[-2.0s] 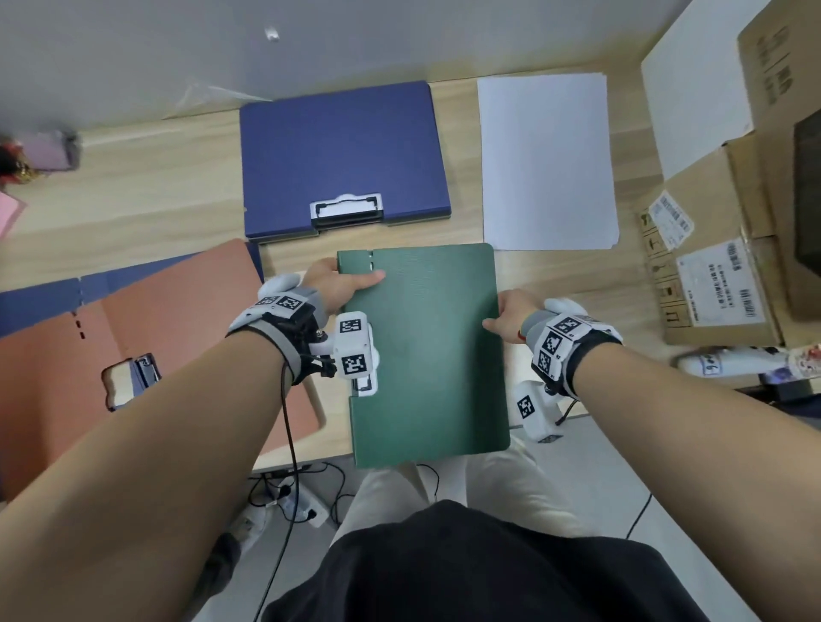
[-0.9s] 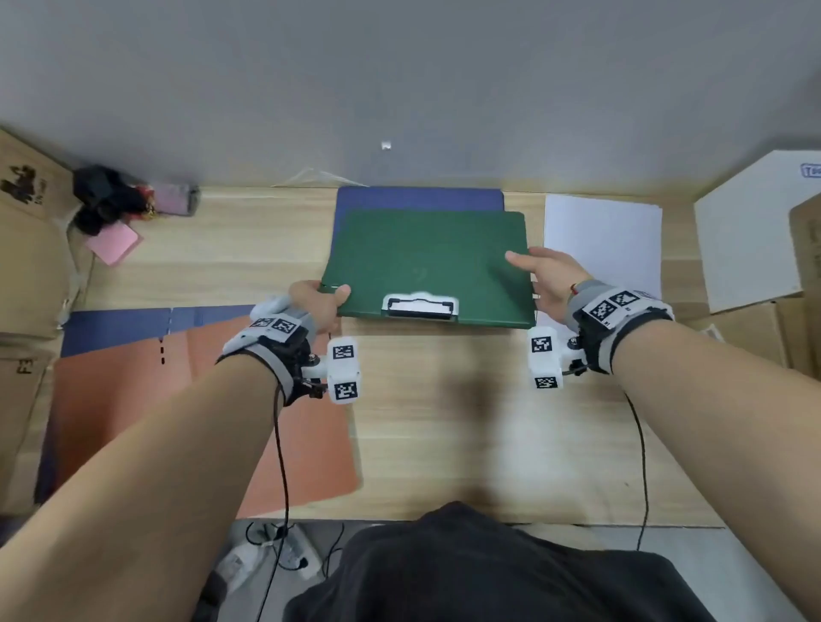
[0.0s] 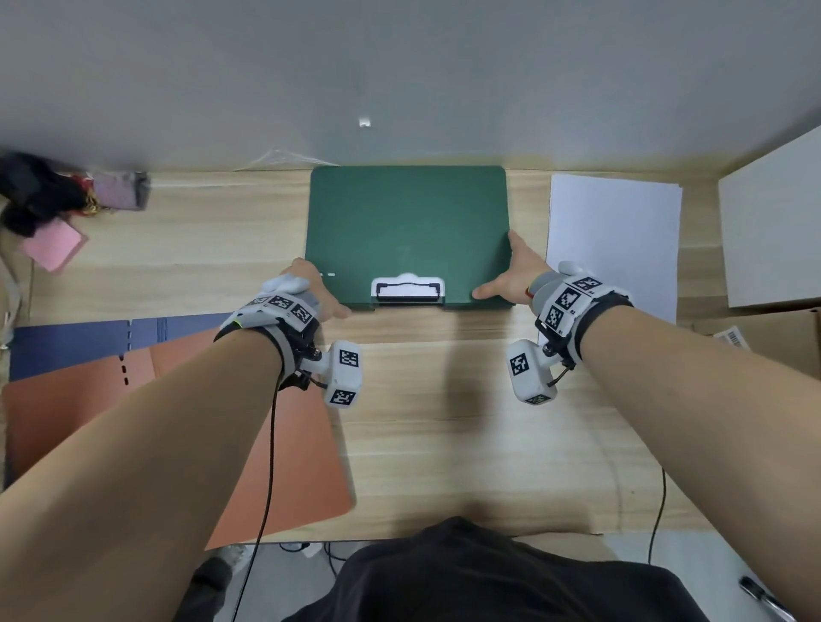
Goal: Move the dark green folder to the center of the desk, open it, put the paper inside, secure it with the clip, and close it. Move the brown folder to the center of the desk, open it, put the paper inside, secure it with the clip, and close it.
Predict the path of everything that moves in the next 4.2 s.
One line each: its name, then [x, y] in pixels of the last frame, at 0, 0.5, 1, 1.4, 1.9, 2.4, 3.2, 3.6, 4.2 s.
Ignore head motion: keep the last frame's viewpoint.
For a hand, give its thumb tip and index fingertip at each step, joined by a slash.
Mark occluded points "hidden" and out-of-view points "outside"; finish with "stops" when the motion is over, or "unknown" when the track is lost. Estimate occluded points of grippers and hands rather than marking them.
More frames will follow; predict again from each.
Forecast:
brown folder: [135, 378] [135, 378] [190, 431] [178, 439] [341, 427] [359, 408] stops
white paper sheet: [614, 244] [614, 244] [614, 244] [614, 244] [614, 244] [614, 244] [602, 257] [634, 237] [485, 370]
left hand: [352, 312]/[312, 298] [362, 313]/[315, 295] [259, 364]/[219, 325] [256, 426]/[230, 383] [337, 398]/[318, 365] [517, 370]/[500, 347] [598, 326]/[579, 319] [567, 330]/[587, 293] [395, 418]/[381, 416]
right hand: [477, 292]/[501, 241] [475, 293]/[508, 239] [375, 320]/[380, 312] [295, 411]/[306, 414] [482, 406]/[489, 410] [597, 354]/[602, 335] [620, 357]/[617, 334] [662, 319]/[695, 310] [522, 384]/[533, 390]

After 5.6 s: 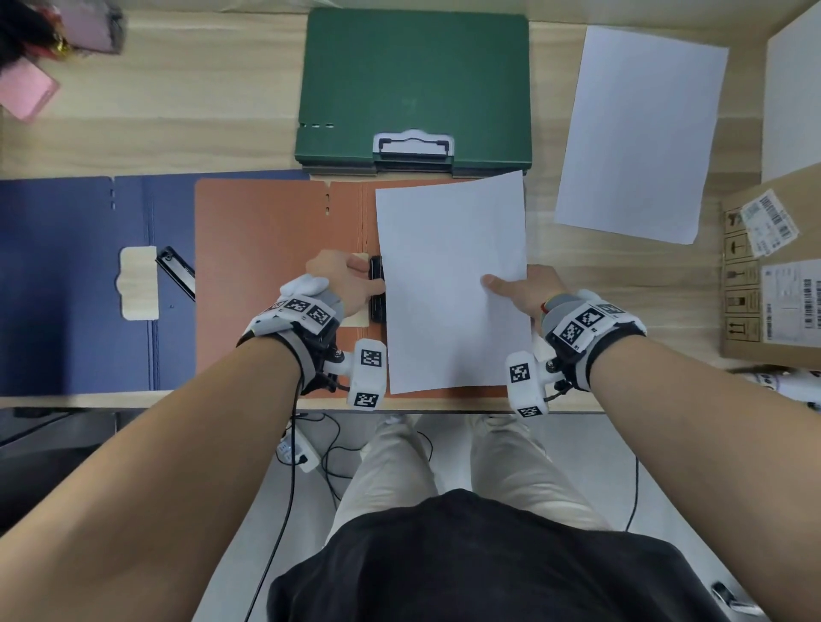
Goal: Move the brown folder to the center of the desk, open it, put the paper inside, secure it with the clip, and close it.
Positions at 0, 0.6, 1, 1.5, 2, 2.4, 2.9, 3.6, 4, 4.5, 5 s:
brown folder: [357, 285] [357, 285] [357, 285] [357, 285] [357, 285] [357, 285] [356, 291] [319, 298] [438, 291] [446, 294] [460, 263]
left hand: [383, 280]/[369, 270] [380, 282]/[369, 272] [384, 280]/[370, 271] [388, 278]/[368, 268] [386, 279]/[367, 270] [388, 281]/[358, 266] [274, 307]/[192, 274] [259, 184]/[218, 188] [409, 226]/[384, 226] [418, 259]/[352, 237] [464, 180]/[455, 162]
right hand: [484, 271]/[515, 275] [483, 271]/[505, 278] [475, 274]/[501, 281] [473, 274]/[508, 279] [475, 278]/[504, 280] [517, 289]/[530, 283] [390, 295]/[400, 258] [387, 280]/[406, 249] [527, 189]/[489, 244] [498, 280]/[504, 288] [521, 260]/[526, 271]

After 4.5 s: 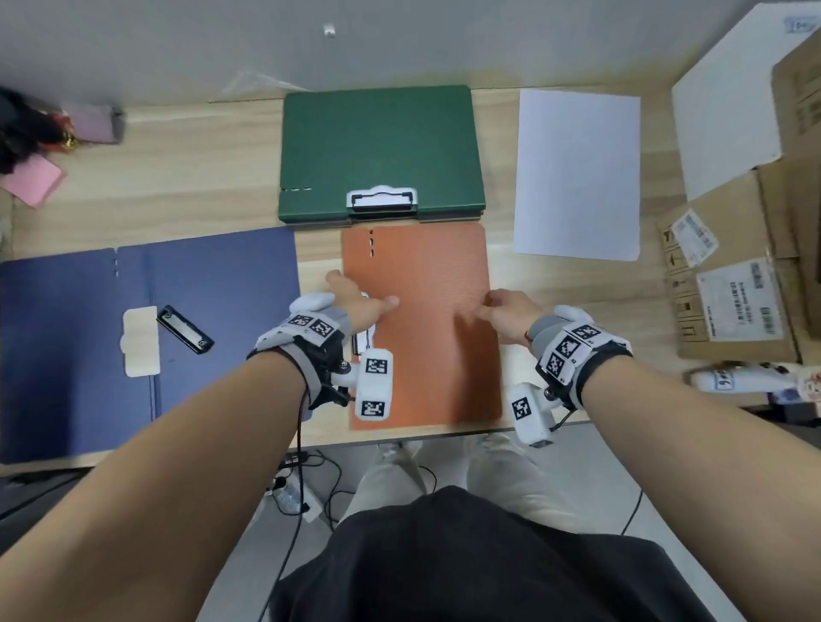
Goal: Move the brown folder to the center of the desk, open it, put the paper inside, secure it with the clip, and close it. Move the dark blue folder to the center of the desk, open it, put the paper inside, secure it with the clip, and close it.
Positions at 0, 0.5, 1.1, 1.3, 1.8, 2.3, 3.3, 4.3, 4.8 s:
brown folder: [423, 324] [430, 296] [381, 169] [386, 158] [379, 142] [376, 146] stops
dark blue folder: [148, 341] [148, 341] [148, 341] [148, 341] [148, 341] [148, 341] [263, 342] [347, 325] [347, 325]
white paper sheet: [579, 173] [579, 173] [579, 173] [579, 173] [579, 173] [579, 173] [579, 173] [542, 188] [546, 210]
left hand: [394, 296]/[335, 282] [421, 227]/[413, 212] [324, 170]/[314, 181] [335, 210]/[296, 225] [314, 212]/[292, 211] [308, 225]/[275, 196] [367, 362]/[337, 309] [572, 257]/[509, 235] [536, 255]/[541, 241]
right hand: [468, 308]/[476, 314] [484, 288]/[493, 297] [471, 194]/[472, 189] [472, 169]/[484, 151] [447, 192]/[476, 148] [448, 194]/[476, 147] [410, 246]/[416, 239] [587, 292]/[579, 268] [572, 283]/[578, 272]

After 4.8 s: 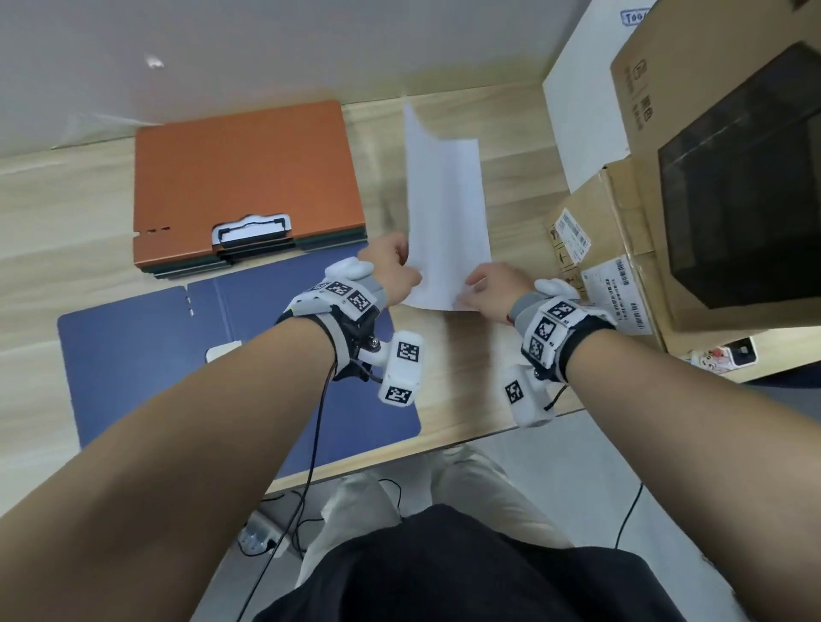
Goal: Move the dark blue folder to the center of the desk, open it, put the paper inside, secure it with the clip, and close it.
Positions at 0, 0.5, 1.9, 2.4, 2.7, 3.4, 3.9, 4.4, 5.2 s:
white paper sheet: [445, 215] [374, 231] [332, 341] [327, 342] [315, 347] [311, 352] [309, 353] [292, 369] [292, 369]
left hand: [412, 276]/[414, 261] [259, 331]/[267, 314] [261, 362]/[239, 371] [248, 368]/[246, 361] [248, 368]/[247, 361] [257, 367]/[247, 367] [260, 367]/[244, 368] [260, 363]/[227, 363] [117, 399]/[32, 415]
right hand: [458, 297]/[468, 282] [390, 268]/[400, 265] [361, 341]/[376, 337] [355, 339]/[374, 331] [345, 345]/[371, 340] [342, 348]/[385, 326] [347, 346]/[382, 334] [364, 328]/[371, 325] [253, 366]/[258, 332]

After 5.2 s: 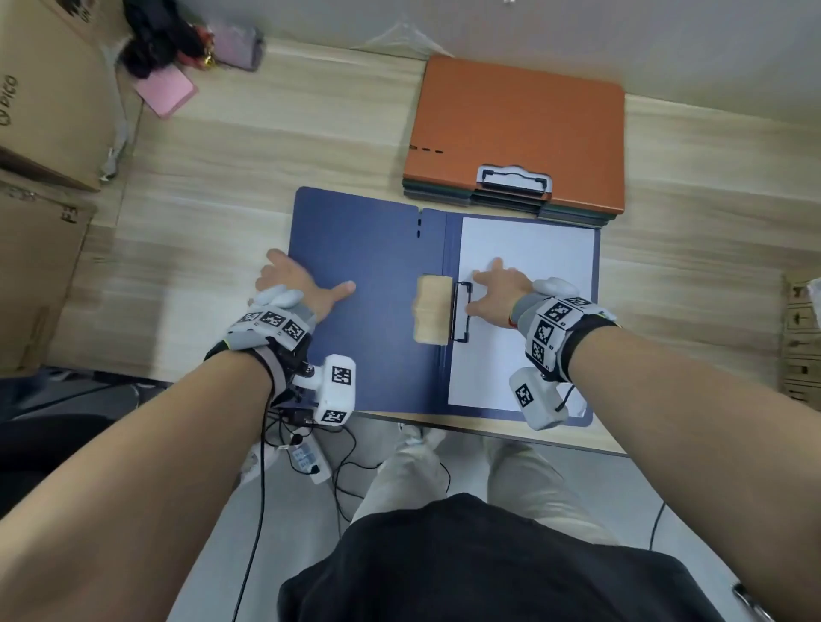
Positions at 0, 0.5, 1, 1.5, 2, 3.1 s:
dark blue folder: [436, 308] [497, 314] [529, 327] [546, 337] [627, 142] [528, 122]
left hand: [353, 286]/[284, 271] [517, 211]/[485, 244] [498, 296]/[434, 269] [563, 249]/[547, 245] [549, 59]/outside [466, 186]/[410, 156]
right hand: [471, 305]/[474, 276] [534, 232]/[505, 271] [590, 314]/[589, 329] [601, 344]/[628, 377] [710, 199]/[680, 232] [597, 181]/[611, 174]

